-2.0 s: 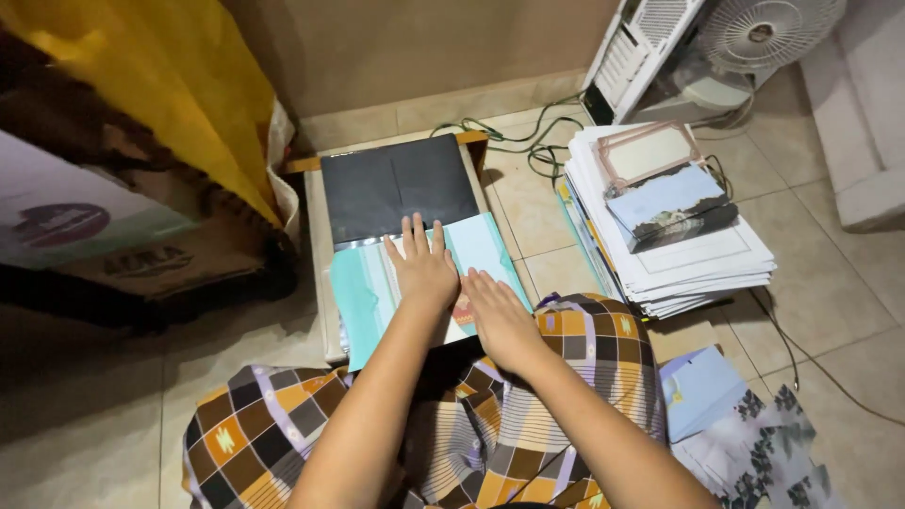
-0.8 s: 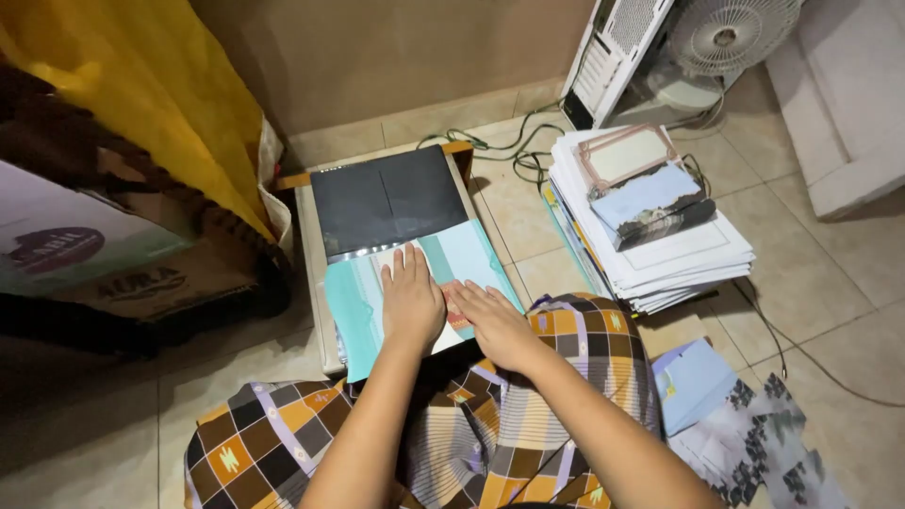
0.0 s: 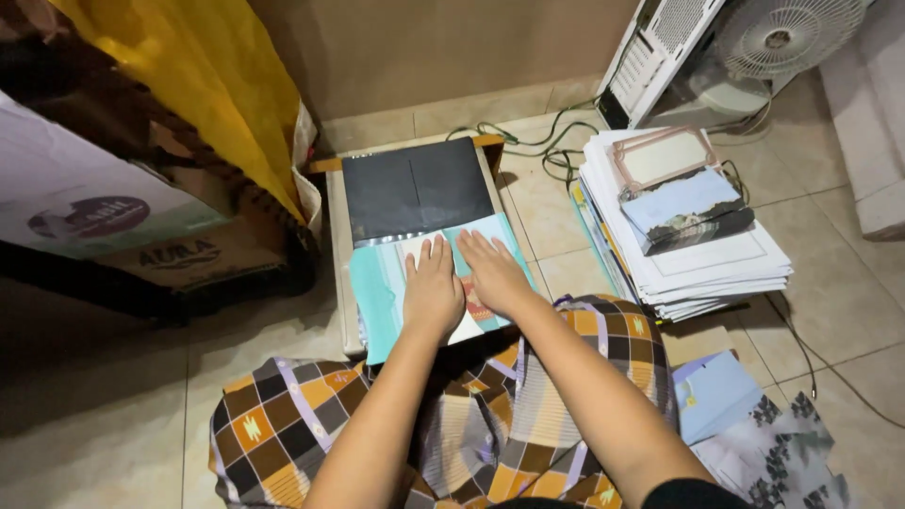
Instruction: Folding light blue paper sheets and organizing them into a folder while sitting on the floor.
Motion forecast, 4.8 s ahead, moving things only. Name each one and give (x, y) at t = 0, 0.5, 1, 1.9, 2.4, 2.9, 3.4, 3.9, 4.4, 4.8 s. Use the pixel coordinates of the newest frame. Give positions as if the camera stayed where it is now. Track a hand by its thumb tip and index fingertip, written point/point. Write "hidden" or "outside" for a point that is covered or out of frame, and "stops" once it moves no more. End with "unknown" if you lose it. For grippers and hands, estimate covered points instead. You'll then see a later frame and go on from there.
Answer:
left hand: (453, 278)/(448, 246) (455, 280)/(450, 249) (459, 279)/(449, 249) (457, 284)/(454, 261) (454, 287)/(454, 258) (452, 283)/(448, 251) (452, 286)/(450, 252) (455, 283)/(450, 250) (449, 277)/(447, 254) (454, 284)/(469, 271)
right hand: (480, 274)/(457, 242) (485, 282)/(461, 245) (490, 295)/(466, 261) (489, 296)/(474, 258) (485, 291)/(468, 254) (483, 269)/(467, 238) (481, 268)/(457, 238) (487, 286)/(467, 250) (500, 311)/(489, 279) (491, 304)/(492, 267)

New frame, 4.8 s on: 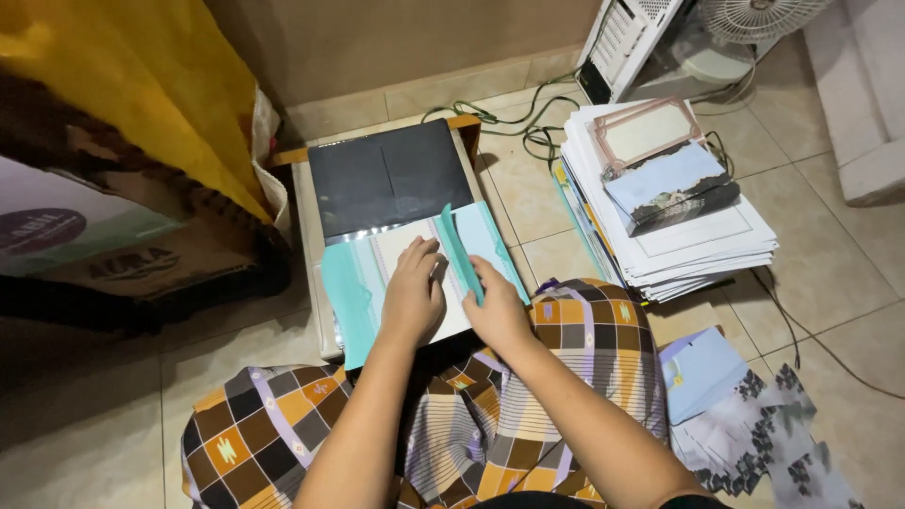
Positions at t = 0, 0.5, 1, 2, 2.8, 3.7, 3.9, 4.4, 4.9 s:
teal and cream invitation card with light blue inside: (420, 280) (416, 285) (411, 292) (418, 293) (406, 265) (374, 176) (368, 142) (354, 172) (354, 173)
left hand: (431, 279)/(446, 265) (432, 274)/(437, 271) (440, 277)/(440, 248) (439, 277)/(433, 243) (398, 303)/(412, 285) (320, 172)/(325, 159) (325, 167)/(330, 159) (338, 196)/(325, 194) (347, 221)/(324, 203)
right hand: (471, 297)/(471, 259) (478, 273)/(457, 260) (467, 300)/(451, 272) (462, 272)/(443, 244) (504, 284)/(477, 285) (499, 283)/(479, 289) stops

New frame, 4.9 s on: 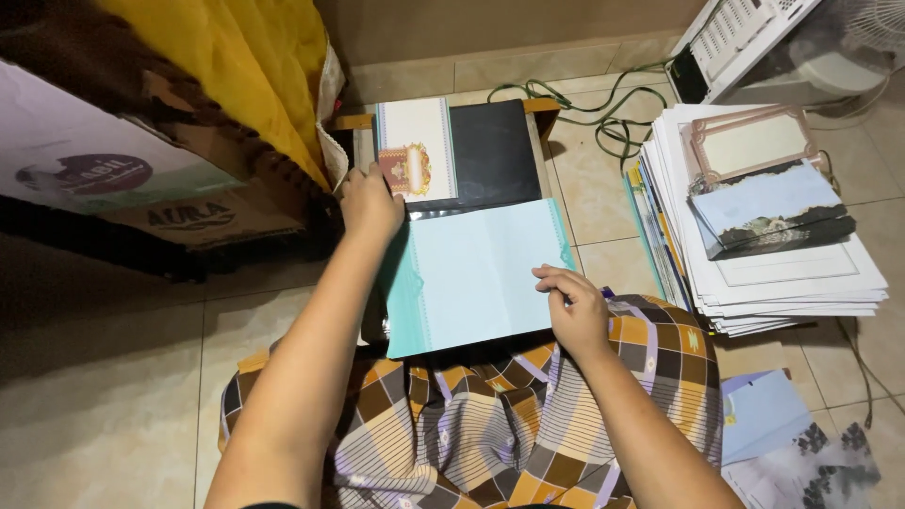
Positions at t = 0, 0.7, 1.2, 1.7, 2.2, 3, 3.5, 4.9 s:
left hand: (401, 199)/(379, 177) (459, 235)/(442, 225) (467, 291)/(464, 267) (491, 283)/(492, 271) (474, 260)/(473, 287) (467, 267)/(464, 257) (474, 275)/(449, 229) (500, 280)/(494, 239)
right hand: (558, 288)/(538, 294) (547, 286)/(567, 268) (549, 288)/(567, 271) (560, 295)/(577, 265) (512, 323)/(484, 301) (537, 330)/(539, 267) (518, 314)/(525, 282) (526, 275)/(503, 243)

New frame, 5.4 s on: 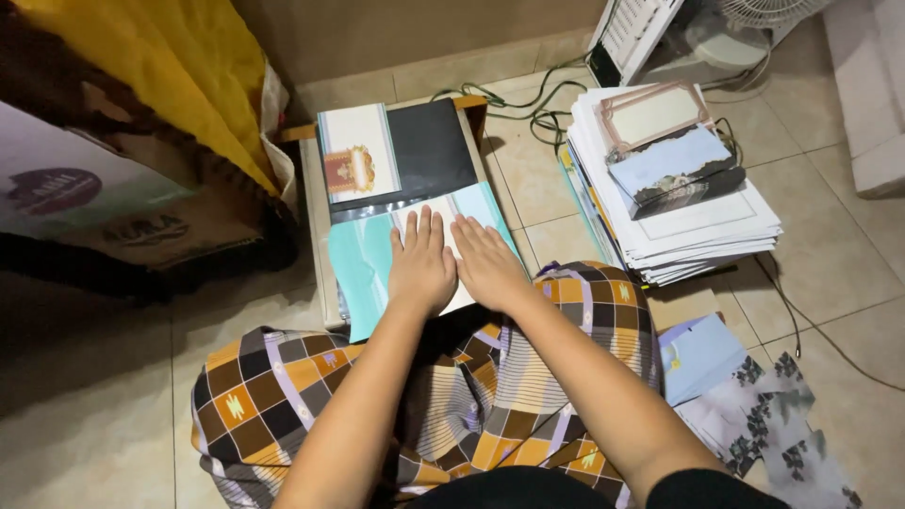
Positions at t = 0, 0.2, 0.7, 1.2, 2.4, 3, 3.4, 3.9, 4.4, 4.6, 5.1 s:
teal and cream invitation card with light blue inside: (431, 257) (430, 252) (429, 257) (432, 257) (431, 262) (433, 257) (433, 257) (430, 256) (435, 258) (434, 256) (473, 248)
left hand: (446, 248)/(436, 216) (443, 248)/(435, 217) (444, 247)/(434, 217) (445, 246)/(438, 216) (448, 224)/(437, 197) (446, 245)/(440, 215) (441, 243)/(436, 214) (440, 247)/(431, 217) (437, 248)/(432, 218) (430, 246)/(426, 215) (445, 246)/(450, 229)
right hand: (458, 257)/(454, 222) (447, 230)/(448, 196) (451, 241)/(454, 206) (462, 267)/(460, 230) (468, 275)/(467, 239) (467, 267)/(465, 232) (452, 241)/(450, 208) (445, 229)/(447, 197) (474, 311)/(483, 276) (485, 283)/(494, 255) (501, 248)/(502, 231)

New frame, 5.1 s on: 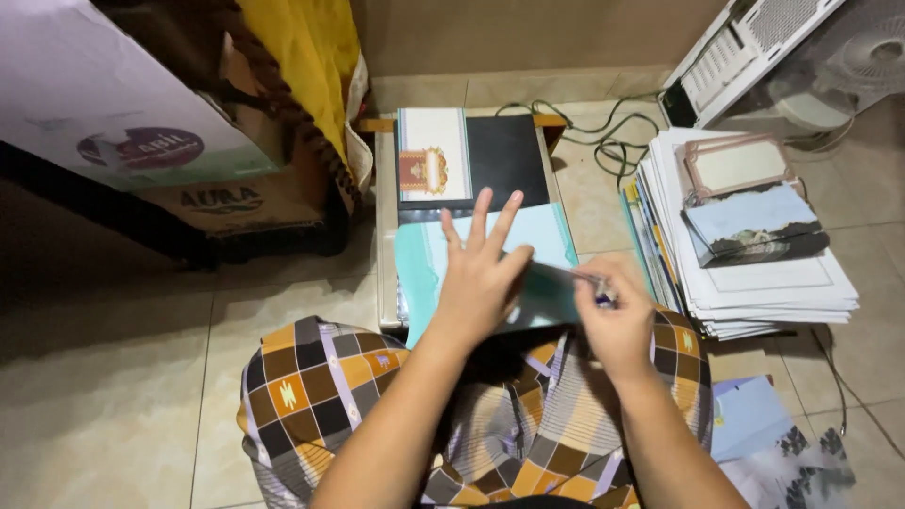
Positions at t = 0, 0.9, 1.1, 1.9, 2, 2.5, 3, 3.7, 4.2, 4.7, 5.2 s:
teal and cream invitation card with light blue inside: (544, 276) (495, 269) stops
left hand: (514, 269)/(525, 253) (522, 272)/(520, 242) (515, 274)/(514, 242) (515, 276)/(509, 241) (515, 277)/(510, 242) (513, 274)/(508, 239) (513, 265)/(506, 233) (513, 270)/(508, 234) (511, 270)/(508, 234) (513, 273)/(509, 236) (522, 256)/(517, 226)
right hand: (573, 281)/(579, 265) (524, 316)/(526, 288) (547, 307)/(527, 270) (549, 303)/(533, 266) (545, 286)/(530, 251) (550, 309)/(524, 270) (541, 268)/(523, 232) (548, 304)/(525, 268) (538, 268)/(514, 233) (533, 248)/(519, 214) (551, 312)/(537, 276)

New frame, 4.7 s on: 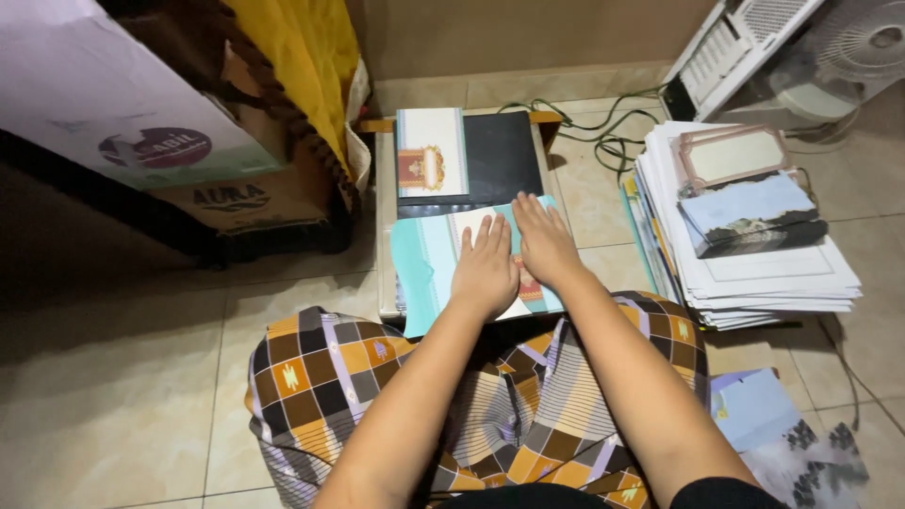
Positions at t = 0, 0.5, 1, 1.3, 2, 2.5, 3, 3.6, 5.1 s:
left hand: (509, 261)/(505, 226) (518, 245)/(514, 216) (510, 262)/(502, 229) (508, 263)/(503, 230) (501, 262)/(498, 227) (503, 263)/(501, 228) (490, 253)/(492, 232) (507, 256)/(531, 231) (509, 262)/(505, 228)
right hand: (530, 237)/(515, 205) (548, 298)/(534, 264) (546, 292)/(535, 255) (532, 244)/(517, 209) (531, 244)/(508, 210) (544, 284)/(521, 251) (516, 287)/(526, 252) (545, 277)/(546, 246) (529, 246)/(513, 215)

